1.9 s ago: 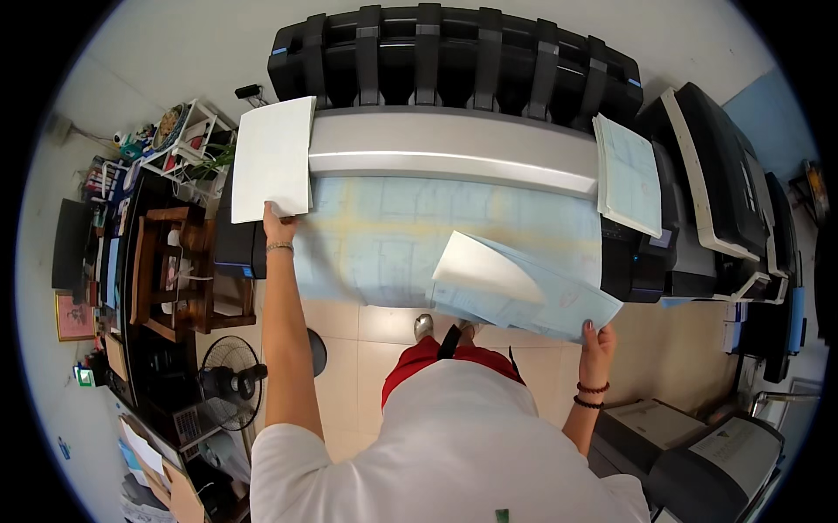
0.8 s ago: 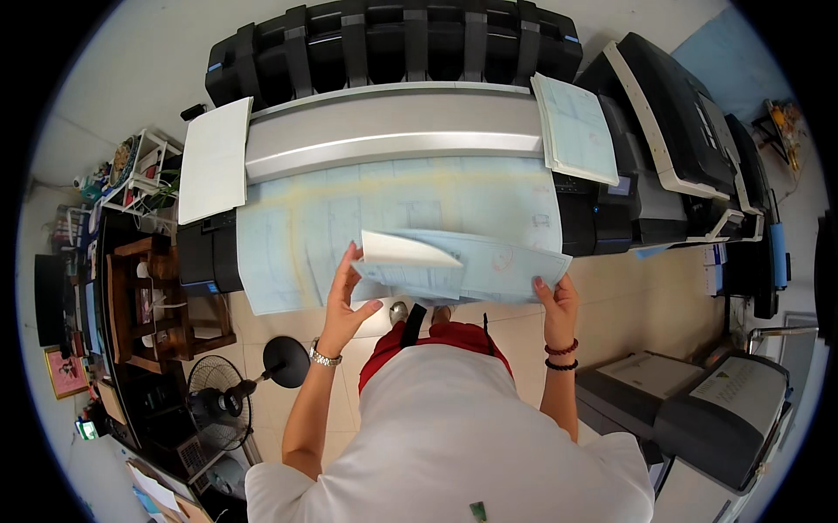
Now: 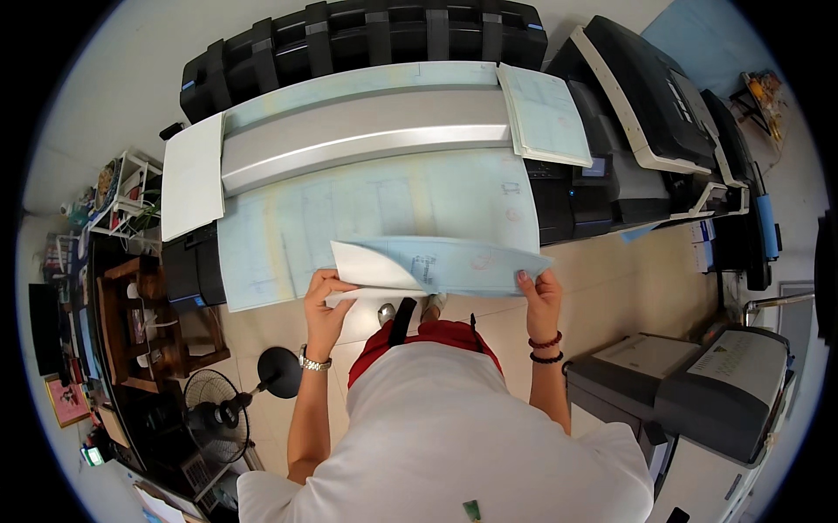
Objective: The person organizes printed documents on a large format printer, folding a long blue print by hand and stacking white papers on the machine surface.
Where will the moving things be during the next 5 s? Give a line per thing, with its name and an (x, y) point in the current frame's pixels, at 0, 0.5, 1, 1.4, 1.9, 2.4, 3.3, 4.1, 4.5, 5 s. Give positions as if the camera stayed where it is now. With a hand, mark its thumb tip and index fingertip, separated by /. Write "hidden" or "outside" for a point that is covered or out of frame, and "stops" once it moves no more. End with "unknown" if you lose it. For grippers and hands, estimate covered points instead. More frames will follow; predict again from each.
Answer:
long blue print with yellow tape: (439, 268) (436, 245) (459, 268) (481, 290) (523, 259) (439, 236) (386, 212) (559, 261) (574, 272) (521, 224)
left hand: (356, 296)/(353, 289) (312, 295)/(306, 287) (306, 306)/(302, 301) (342, 265)/(338, 263) (352, 236)/(347, 233) (260, 270)/(253, 267) (223, 247)/(228, 260) (473, 134)/(476, 129) (498, 139)/(502, 134) (379, 160)/(378, 164)
right hand: (523, 274)/(521, 261) (541, 248)/(540, 235) (623, 244)/(616, 239) (687, 278)/(674, 271) (716, 290)/(702, 294) (627, 175)/(623, 195) (561, 196)/(549, 193) (572, 323)/(566, 320) (578, 334)/(575, 332) (615, 298)/(610, 303)

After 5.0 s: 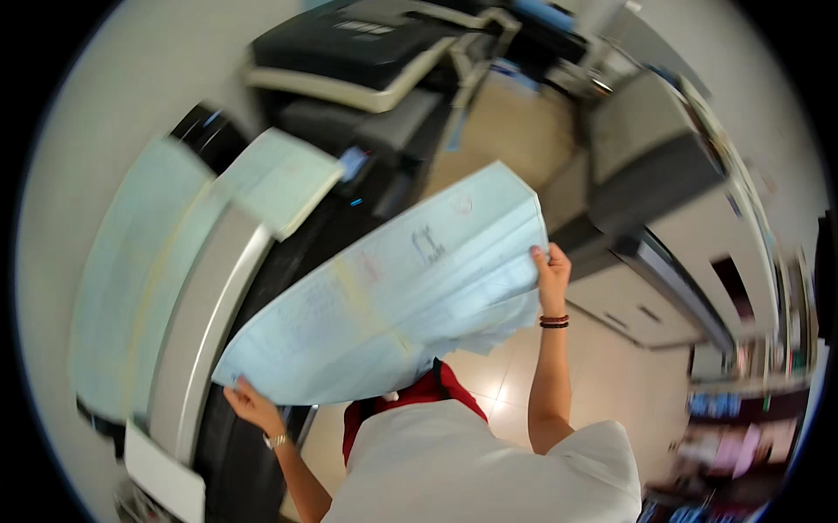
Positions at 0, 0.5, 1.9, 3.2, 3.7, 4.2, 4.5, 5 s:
long blue print with yellow tape: (393, 298) (331, 394) (308, 429) hidden hidden (297, 442) (306, 428) (296, 413)
left hand: (238, 380)/(242, 381) outside/(281, 496) (299, 461)/(260, 465) unknown
right hand: (533, 248)/(533, 255) (443, 239)/(436, 244) (366, 316)/(371, 294) (371, 288)/(365, 256) (393, 319)/(379, 290) (317, 374)/(288, 354) (312, 363)/(287, 345) (322, 368)/(294, 353)

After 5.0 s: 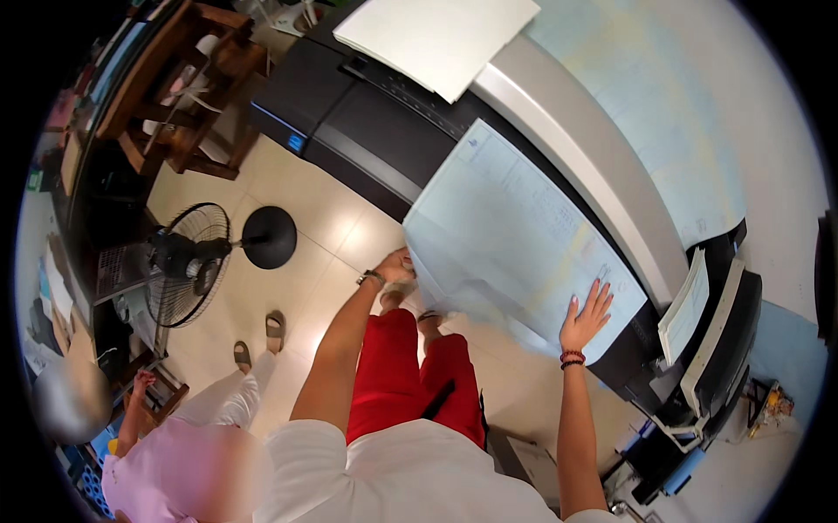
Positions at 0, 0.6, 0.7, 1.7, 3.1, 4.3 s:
long blue print with yellow tape: (517, 242) (503, 260) (503, 263) (466, 297) (531, 286) (544, 271)
left hand: (415, 278)/(419, 254) (384, 325)/(382, 316) (380, 328)/(379, 319) (319, 341)/(310, 329) (512, 272)/(527, 234) unknown
right hand: (575, 298)/(597, 282) (575, 285)/(599, 271) (575, 285)/(599, 270) (576, 282)/(602, 267) (563, 291)/(591, 275) (586, 291)/(614, 279)

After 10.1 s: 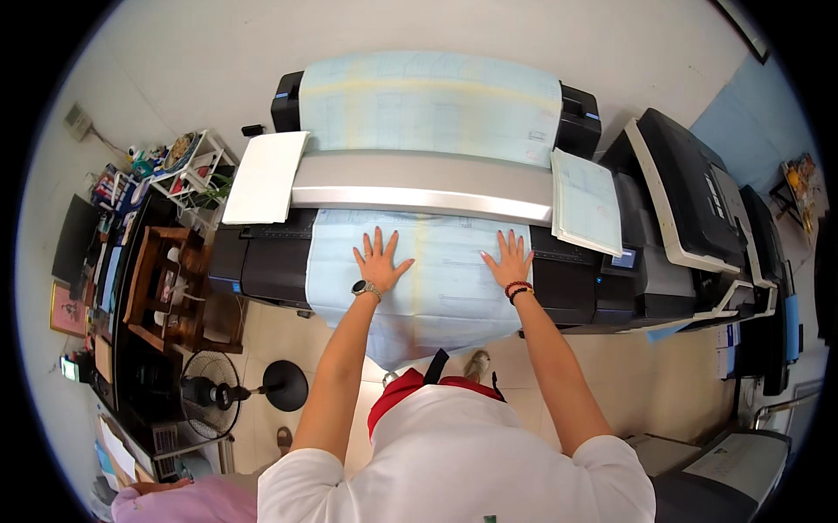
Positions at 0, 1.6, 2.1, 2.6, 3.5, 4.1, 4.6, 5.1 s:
long blue print with yellow tape: (419, 277) (415, 287) (442, 275) (343, 220) (283, 354) (378, 382) (370, 426) (381, 420)
left hand: (412, 263)/(395, 234) (410, 253)/(406, 235) (398, 228)/(391, 230) (88, 144)/(91, 124) outside outside (289, 474)/(260, 467) (238, 377)/(243, 374)

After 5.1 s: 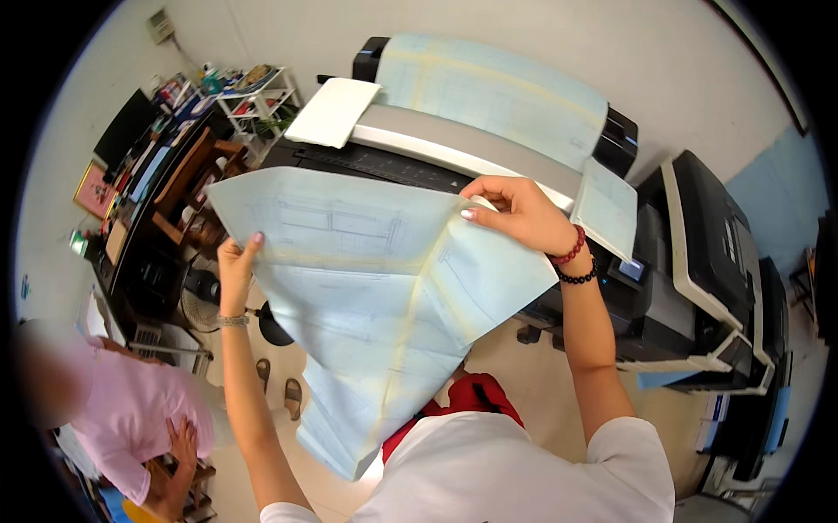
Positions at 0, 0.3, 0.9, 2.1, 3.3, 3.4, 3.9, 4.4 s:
long blue print with yellow tape: (373, 301) (381, 265) (400, 210) (423, 207) (441, 230) stops
left hand: (259, 234)/(263, 237) (250, 190)/(254, 192) (219, 145)/(223, 158) (298, 171)/(296, 178) (359, 171)/(361, 168) stops
right hand: (469, 211)/(465, 206) (564, 209)/(521, 238) (511, 225)/(503, 217) (558, 251)/(554, 257) (542, 244)/(545, 236) stops

